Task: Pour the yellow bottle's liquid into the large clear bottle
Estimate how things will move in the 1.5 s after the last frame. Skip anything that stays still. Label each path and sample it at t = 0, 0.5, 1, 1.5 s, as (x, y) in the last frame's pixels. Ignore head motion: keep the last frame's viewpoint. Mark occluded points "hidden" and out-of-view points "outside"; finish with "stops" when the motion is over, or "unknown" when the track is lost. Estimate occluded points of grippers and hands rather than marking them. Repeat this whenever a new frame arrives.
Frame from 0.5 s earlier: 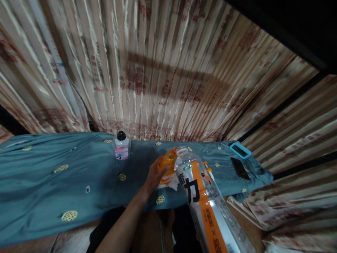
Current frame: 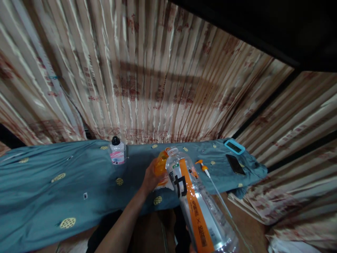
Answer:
large clear bottle with orange label: hidden (197, 202) (202, 202) (206, 204)

